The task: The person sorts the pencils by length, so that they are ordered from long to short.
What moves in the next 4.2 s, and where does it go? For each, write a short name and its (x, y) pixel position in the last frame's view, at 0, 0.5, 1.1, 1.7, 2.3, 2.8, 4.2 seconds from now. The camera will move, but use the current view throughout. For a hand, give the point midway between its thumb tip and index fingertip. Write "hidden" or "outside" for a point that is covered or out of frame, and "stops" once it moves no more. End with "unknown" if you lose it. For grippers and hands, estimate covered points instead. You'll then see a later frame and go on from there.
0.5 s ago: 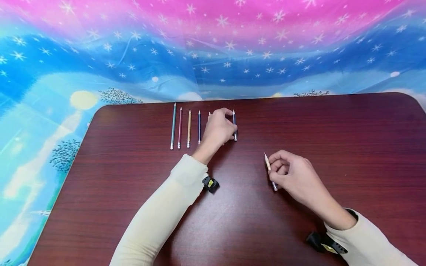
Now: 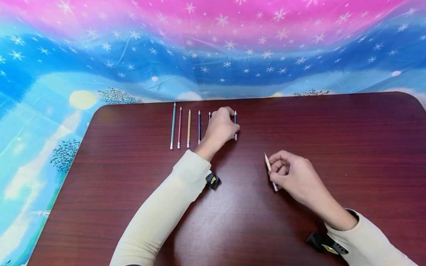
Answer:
short cream pencil: (271, 172) (271, 172) (270, 170) (268, 162) (265, 144) (257, 133) (246, 127)
right hand: (272, 170) (272, 170) (272, 168) (271, 159) (267, 141) (259, 130) (249, 123)

